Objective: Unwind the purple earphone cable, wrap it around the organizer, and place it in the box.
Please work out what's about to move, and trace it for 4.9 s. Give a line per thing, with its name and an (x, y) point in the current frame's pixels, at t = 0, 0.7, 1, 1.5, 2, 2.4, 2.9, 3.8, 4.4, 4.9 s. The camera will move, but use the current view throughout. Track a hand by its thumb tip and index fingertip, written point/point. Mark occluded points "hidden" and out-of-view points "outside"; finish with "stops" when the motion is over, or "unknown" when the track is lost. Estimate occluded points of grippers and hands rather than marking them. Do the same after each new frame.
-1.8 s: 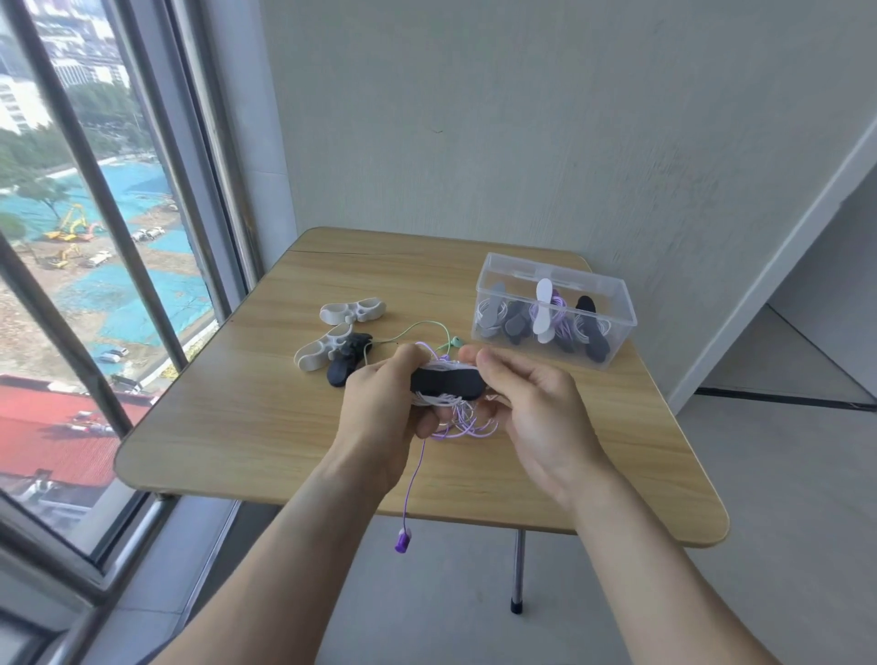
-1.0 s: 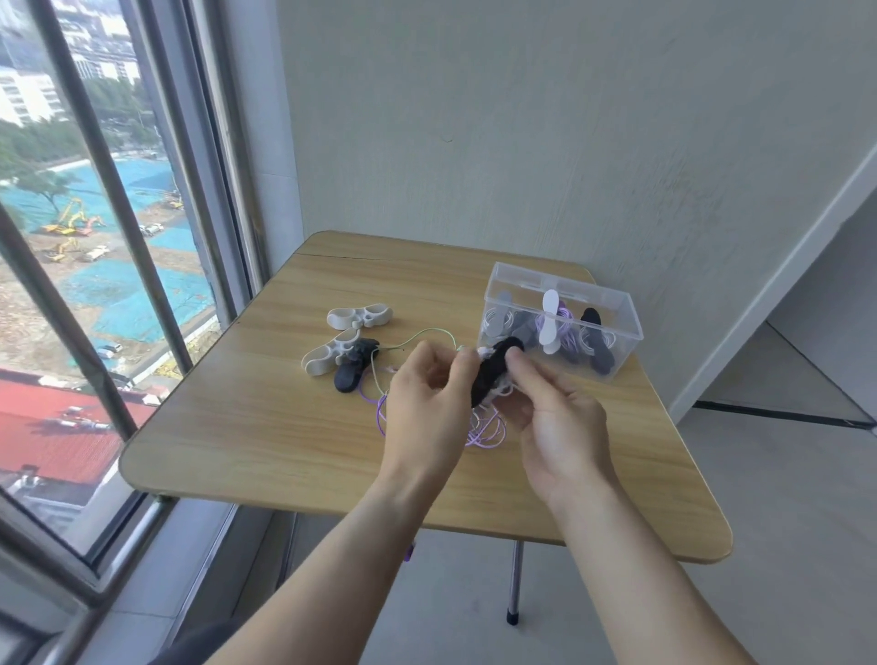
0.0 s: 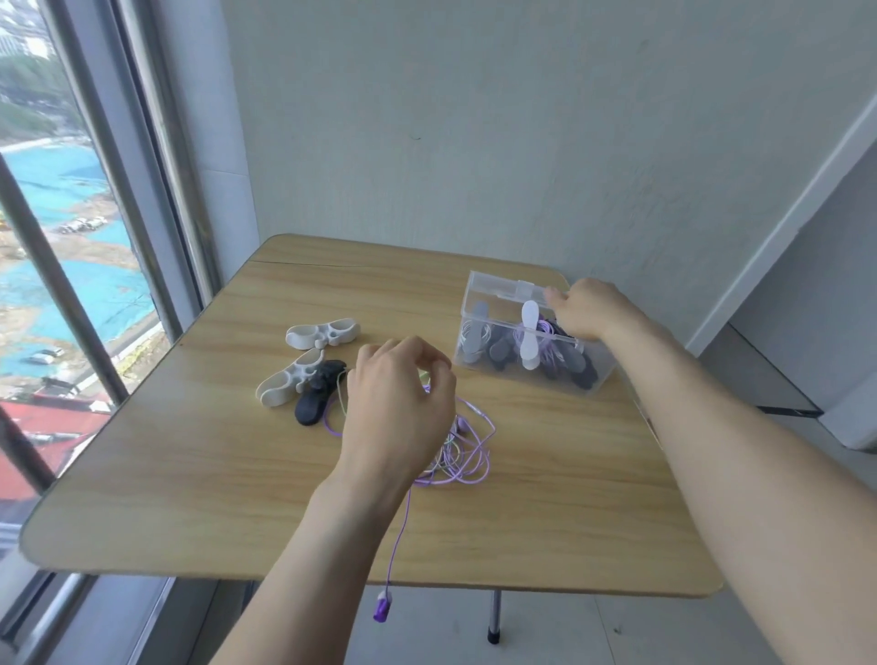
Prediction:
black organizer wrapped with white earphones: (574, 308) (575, 332) stops
tangle of purple and green earphones: (459, 441) (433, 437) (423, 429) (456, 430) (452, 419) (445, 436) (426, 427) (429, 435) (384, 418) (434, 457)
left hand: (432, 359)/(446, 365) (415, 452)/(403, 391) (350, 389)/(354, 379) (424, 397)/(411, 349) (448, 419)/(447, 381) (452, 447)/(415, 384) (365, 396)/(372, 391) (422, 422)/(428, 414) (346, 363)/(359, 371) (399, 447)/(463, 384)
right hand: (559, 293)/(576, 325) (451, 488)/(461, 441) (494, 484)/(501, 432) (507, 386)/(502, 396) (549, 349)/(535, 360) (443, 474)/(458, 382) (541, 393)/(527, 378) (463, 374)/(458, 394) (654, 361)/(647, 358) (497, 390)/(499, 401)

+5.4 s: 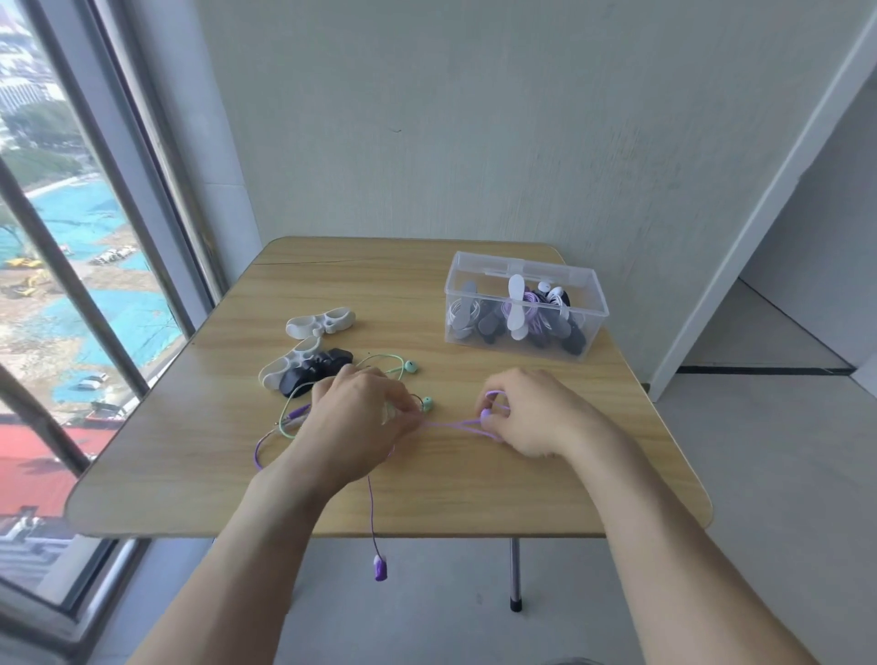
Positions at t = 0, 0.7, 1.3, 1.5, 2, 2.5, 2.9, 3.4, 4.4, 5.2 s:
tangle of purple and green earphones: (411, 411) (382, 395) (411, 407) (406, 397) (403, 366) (405, 377) (469, 414) (444, 392) (461, 423) (417, 391)
left hand: (425, 412)/(420, 410) (384, 378)/(388, 368) (422, 388)/(429, 382) (421, 376)/(426, 393) (407, 349)/(423, 347) (395, 338)/(380, 369) (451, 403)/(428, 380) (395, 375)/(404, 396) (477, 403)/(485, 403) (388, 338)/(394, 354)
right hand: (485, 414)/(478, 419) (621, 289)/(595, 305) (420, 398)/(442, 407) (463, 336)/(475, 357) (557, 289)/(546, 305) (518, 290)/(506, 305) (503, 314)/(492, 326) (583, 299)/(569, 309) (555, 289)/(553, 307) (488, 335)/(475, 345)

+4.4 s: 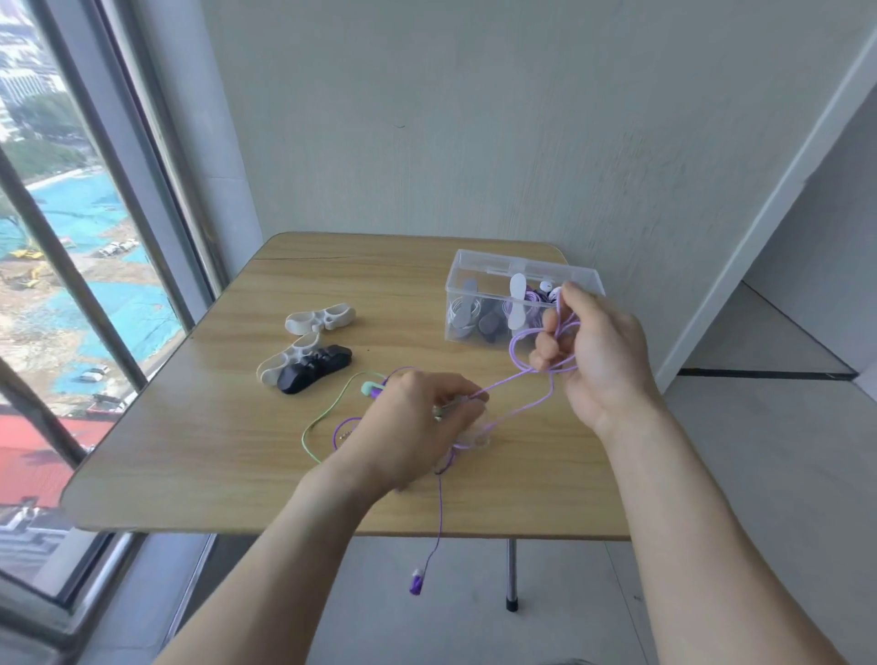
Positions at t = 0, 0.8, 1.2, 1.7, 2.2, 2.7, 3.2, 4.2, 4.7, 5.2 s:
tangle of purple and green earphones: (459, 422) (415, 389) (441, 426) (431, 408) (432, 408) (430, 398) (424, 403) (413, 398) (410, 402) (424, 423)
left hand: (476, 403)/(484, 403) (387, 335)/(393, 351) (455, 374)/(460, 388) (425, 374)/(431, 388) (420, 359)/(422, 378) (401, 345)/(404, 365) (431, 365)/(408, 379) (438, 364)/(401, 364) (424, 366)/(415, 327) (437, 386)/(432, 396)
right hand: (556, 288)/(554, 306) (488, 333)/(475, 344) (507, 321)/(492, 330) (539, 302)/(525, 311) (469, 330)/(462, 356) (461, 379)/(482, 390) (466, 363)/(463, 358) (432, 416)/(451, 417) (464, 405)/(472, 410) (482, 353)/(475, 367)

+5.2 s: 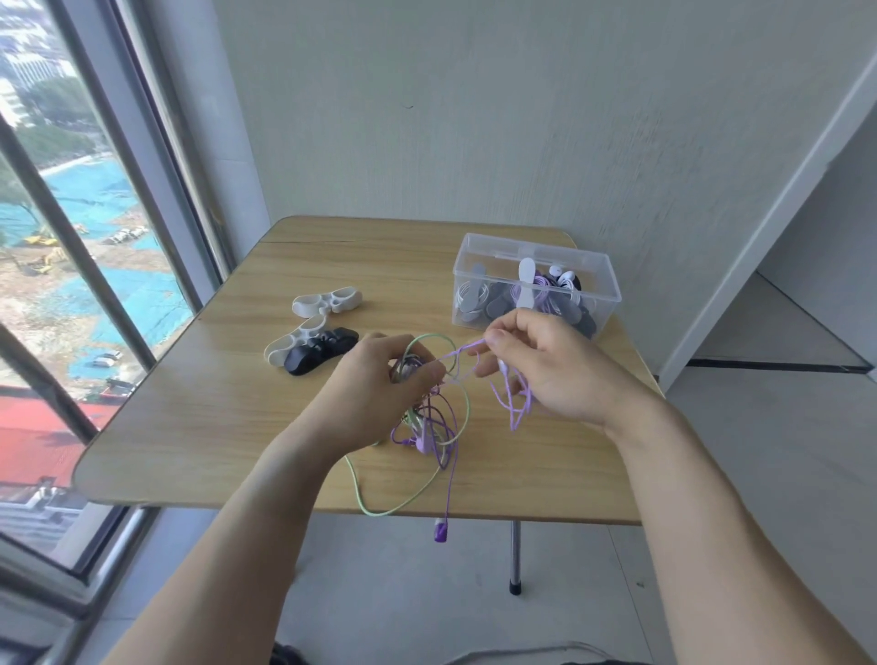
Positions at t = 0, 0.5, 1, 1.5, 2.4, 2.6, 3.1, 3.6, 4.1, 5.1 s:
tangle of purple and green earphones: (430, 404) (429, 395) (430, 381) (444, 379) (378, 375) (407, 375) (440, 387) (398, 357) (408, 356) (422, 398)
left hand: (443, 368)/(439, 378) (428, 355)/(427, 339) (415, 352)/(419, 329) (423, 346)/(422, 353) (329, 307)/(331, 326) (358, 325)/(315, 312) (448, 353)/(447, 360) (354, 309)/(379, 320) (389, 322)/(386, 349) (434, 324)/(433, 345)
right hand: (490, 335)/(483, 349) (438, 359)/(451, 364) (454, 352)/(455, 360) (474, 316)/(468, 331) (501, 327)/(504, 340) (511, 305)/(506, 324) (515, 277)/(499, 294) (530, 297)/(520, 312) (558, 295)/(555, 324) (424, 360)/(435, 336)

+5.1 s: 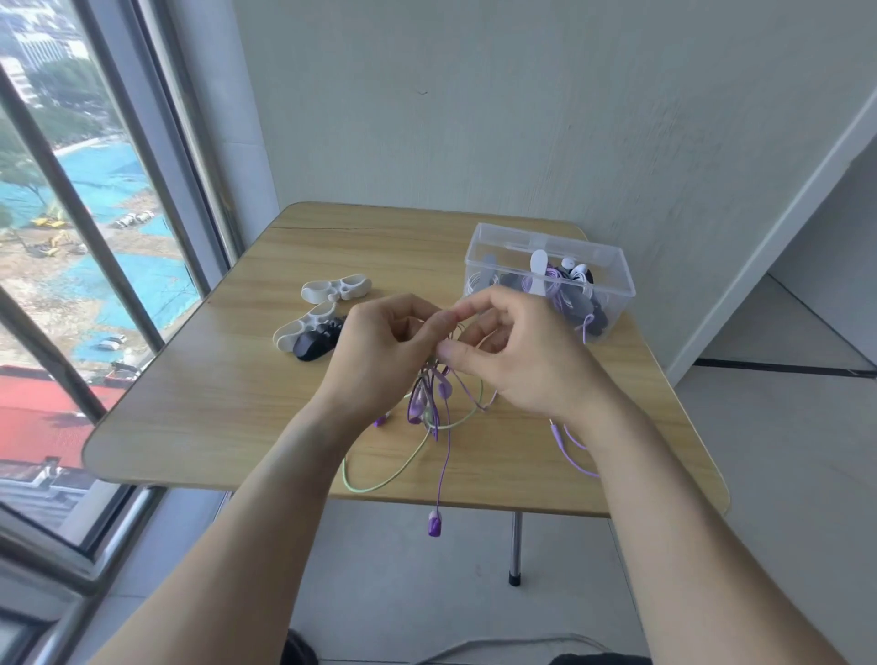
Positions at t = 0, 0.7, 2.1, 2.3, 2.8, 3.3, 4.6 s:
tangle of purple and green earphones: (433, 387) (439, 373) (431, 363) (430, 364) (431, 361) (439, 360) (429, 375)
left hand: (447, 312)/(445, 334) (426, 319)/(428, 331) (421, 330)/(409, 346) (419, 332)/(408, 347) (417, 337)/(409, 350) (418, 344)/(426, 361) (441, 347)/(438, 352)
right hand: (437, 348)/(448, 325) (476, 323)/(480, 313) (426, 453)/(437, 449) (433, 449)/(437, 450) (457, 368)/(445, 404) (458, 378)/(453, 392) (431, 366)/(421, 365)

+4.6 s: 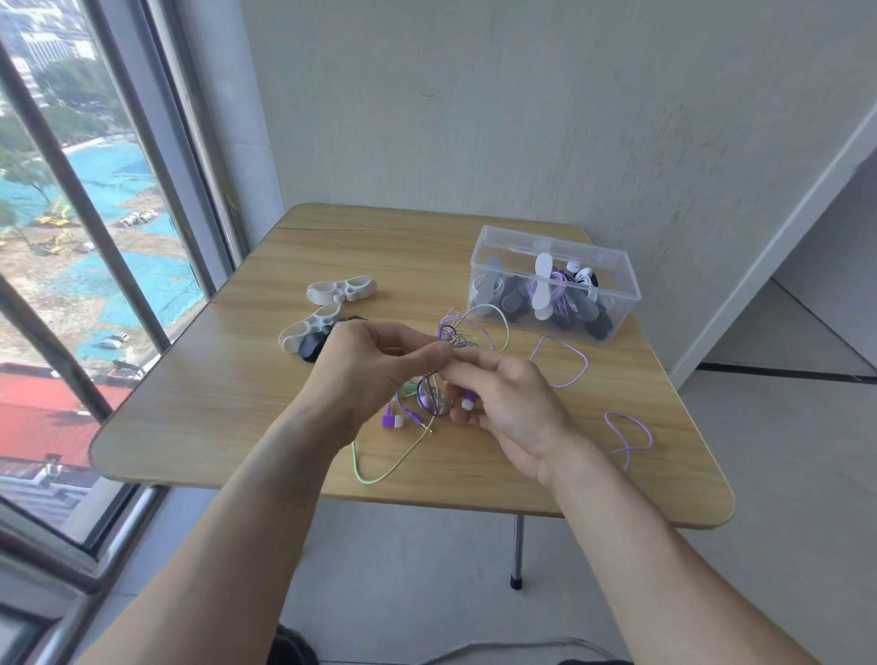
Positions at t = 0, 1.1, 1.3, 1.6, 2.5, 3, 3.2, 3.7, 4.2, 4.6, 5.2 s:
tangle of purple and green earphones: (434, 377) (437, 374) (438, 387) (431, 387) (392, 366) (438, 374) (467, 380) (460, 358) (465, 380) (477, 355) (474, 349)
left hand: (447, 349)/(444, 354) (425, 325)/(420, 341) (452, 366)/(449, 349) (450, 354)/(429, 343) (357, 310)/(357, 322) (409, 311)/(406, 295) (475, 349)/(483, 338) (450, 361)/(454, 344) (465, 376)/(451, 362) (473, 376)/(447, 371) (462, 368)/(454, 333)
right hand: (436, 368)/(426, 367) (441, 400)/(456, 405) (447, 417)/(461, 410) (453, 406)/(464, 397) (540, 306)/(529, 313) (568, 281)/(541, 286) (549, 279)/(535, 291) (591, 264)/(591, 282) (471, 377)/(488, 388) (528, 321)/(526, 331) (520, 321)/(510, 321)

